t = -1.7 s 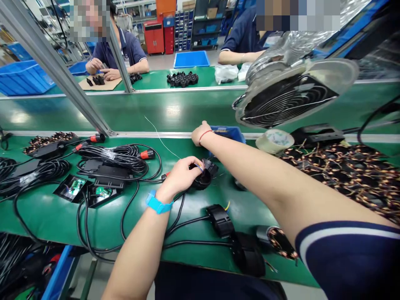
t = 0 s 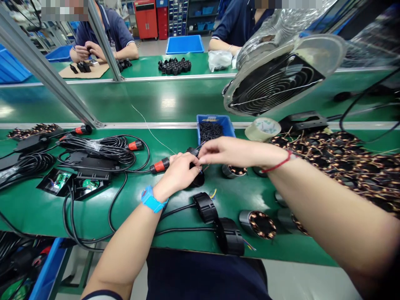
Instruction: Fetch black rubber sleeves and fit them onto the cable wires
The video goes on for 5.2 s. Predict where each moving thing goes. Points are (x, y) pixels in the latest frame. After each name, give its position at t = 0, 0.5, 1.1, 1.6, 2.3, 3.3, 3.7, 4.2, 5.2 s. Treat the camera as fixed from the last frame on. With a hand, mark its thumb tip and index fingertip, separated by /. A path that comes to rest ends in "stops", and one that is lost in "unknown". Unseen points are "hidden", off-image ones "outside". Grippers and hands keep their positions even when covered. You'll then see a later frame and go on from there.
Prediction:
black round housing with cable: (196, 179) (200, 176) (202, 183) (198, 185) (199, 186) (192, 182) (193, 180) (192, 174) (191, 160)
black round housing with cable: (205, 207) (205, 207) (205, 207) (205, 207) (205, 207) (205, 207) (205, 207) (205, 207) (211, 200)
small black rubber sleeves: hidden hidden (212, 134) (217, 178) (215, 181) (205, 175) (203, 171) (199, 167) hidden
left hand: (199, 167)/(199, 169) (196, 167)/(201, 169) (209, 191)/(212, 191) (211, 186)/(209, 187) (212, 187)/(209, 187) (195, 178)/(197, 180) (196, 175)/(197, 178) (196, 171)/(196, 172) (213, 184)/(215, 191)
right hand: (201, 154)/(203, 158) (208, 133)/(206, 133) (214, 133)/(209, 134) (224, 177)/(218, 178) (221, 177)/(214, 182) (212, 175)/(211, 177) (204, 178)/(201, 171) (203, 166)/(200, 166) (213, 135)/(209, 136)

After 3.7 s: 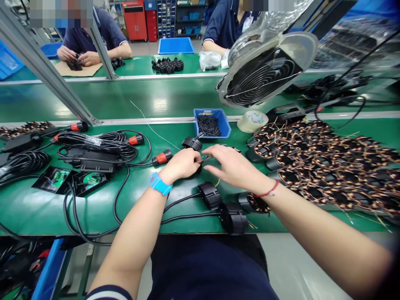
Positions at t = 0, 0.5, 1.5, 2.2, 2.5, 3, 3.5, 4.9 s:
black round housing with cable: (195, 168) (195, 161) (193, 149) stops
black round housing with cable: (210, 196) (210, 196) (213, 184) (205, 185) (198, 178) (199, 179) (203, 182) (203, 181)
small blue bin of black sleeves: (211, 124) (211, 124) (211, 124) (214, 122) (215, 120) (220, 120) stops
left hand: (197, 164)/(199, 166) (198, 158)/(198, 160) (215, 169)/(216, 175) (208, 171)/(209, 178) (200, 166)/(202, 167) (202, 165)/(201, 166) (208, 168)/(207, 170) (209, 167)/(207, 170)
right hand: (206, 165)/(202, 159) (205, 152)/(201, 154) (210, 127)/(206, 129) (213, 126)/(209, 127) (214, 124)/(210, 125) (221, 149)/(217, 152) (220, 155)/(216, 157) (217, 159)/(211, 161)

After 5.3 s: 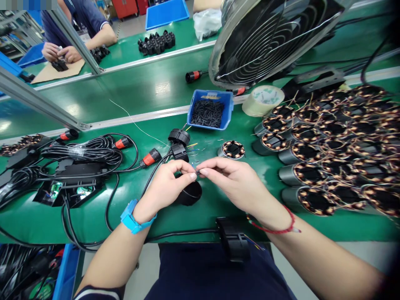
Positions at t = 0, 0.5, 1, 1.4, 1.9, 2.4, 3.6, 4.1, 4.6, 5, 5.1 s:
small black rubber sleeves: (198, 172) (199, 162) (197, 175) (202, 177) (202, 177) (201, 178) (197, 178) (199, 181) (201, 181) (197, 177) (202, 179)
left hand: (196, 174)/(195, 177) (198, 179)/(195, 178) (199, 181)/(195, 181) (202, 183)/(203, 188) (202, 184)/(205, 187) (202, 184)/(205, 187) (194, 184)/(196, 173) (192, 186)/(199, 174) (191, 189)/(200, 175) (193, 188)/(200, 173) (193, 183)/(195, 181)
right hand: (201, 169)/(196, 171) (203, 161)/(198, 166) (200, 172)/(198, 176) (204, 168)/(206, 169) (205, 171)/(207, 175) (203, 173)/(208, 181) (203, 182)/(206, 188) (203, 178)/(204, 186) (203, 183)/(199, 183) (204, 180)/(206, 188) (207, 176)/(207, 184)

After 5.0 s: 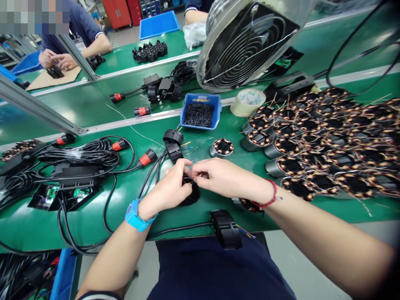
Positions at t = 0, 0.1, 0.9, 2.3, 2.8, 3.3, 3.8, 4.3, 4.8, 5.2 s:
black round housing with cable: (189, 193) (189, 192) hidden (163, 170) hidden hidden hidden hidden hidden hidden
black round housing with cable: (226, 229) (226, 229) (226, 229) (187, 192) (185, 171) (187, 175) (189, 176) stops
small black rubber sleeves: hidden hidden hidden hidden (199, 141) (202, 151) (205, 155) (208, 160) (202, 157) (201, 157)
left hand: (188, 184)/(193, 169) (188, 180)/(190, 178) (210, 200)/(210, 194) (199, 181)/(198, 189) (191, 154)/(188, 155) (194, 158)/(194, 161) (196, 160)/(196, 165) (198, 162)/(199, 166) (195, 159)/(194, 165) (194, 159)/(195, 167)
right hand: (198, 176)/(199, 183) (200, 172)/(200, 179) (202, 166)/(200, 167) (196, 115)/(195, 118) (203, 140)/(200, 146) (209, 149)/(203, 153) (213, 152)/(208, 157) (213, 160)/(217, 167) (210, 154)/(203, 157) (208, 154)/(202, 157)

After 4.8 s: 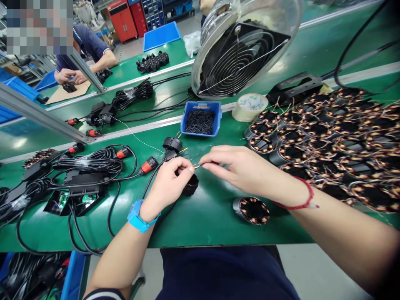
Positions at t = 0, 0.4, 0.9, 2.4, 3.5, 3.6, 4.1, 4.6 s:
black round housing with cable: (189, 184) (190, 185) (191, 185) (191, 185) (196, 190) (196, 190) (191, 191) (197, 190)
small black rubber sleeves: (199, 166) (198, 166) (200, 167) (198, 168) (201, 178) stops
left hand: (192, 167)/(192, 173) (192, 168)/(192, 176) (192, 169)/(193, 177) (195, 170)/(196, 175) (192, 178)/(193, 183) stops
right hand: (206, 163)/(200, 166) (204, 164)/(199, 166) (205, 165)/(200, 167) (201, 165)/(197, 170) (204, 186)/(195, 177) (204, 182)/(199, 179) (198, 181)/(197, 180) (205, 180)/(200, 181)

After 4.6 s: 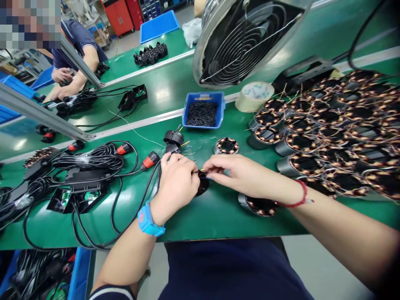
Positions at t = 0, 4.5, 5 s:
black round housing with cable: (201, 183) (239, 177) (239, 177)
thin silver solder wire: (134, 131) (134, 131) (152, 136)
left hand: (193, 173)/(195, 177) (161, 173)/(160, 173) (144, 133)/(148, 129)

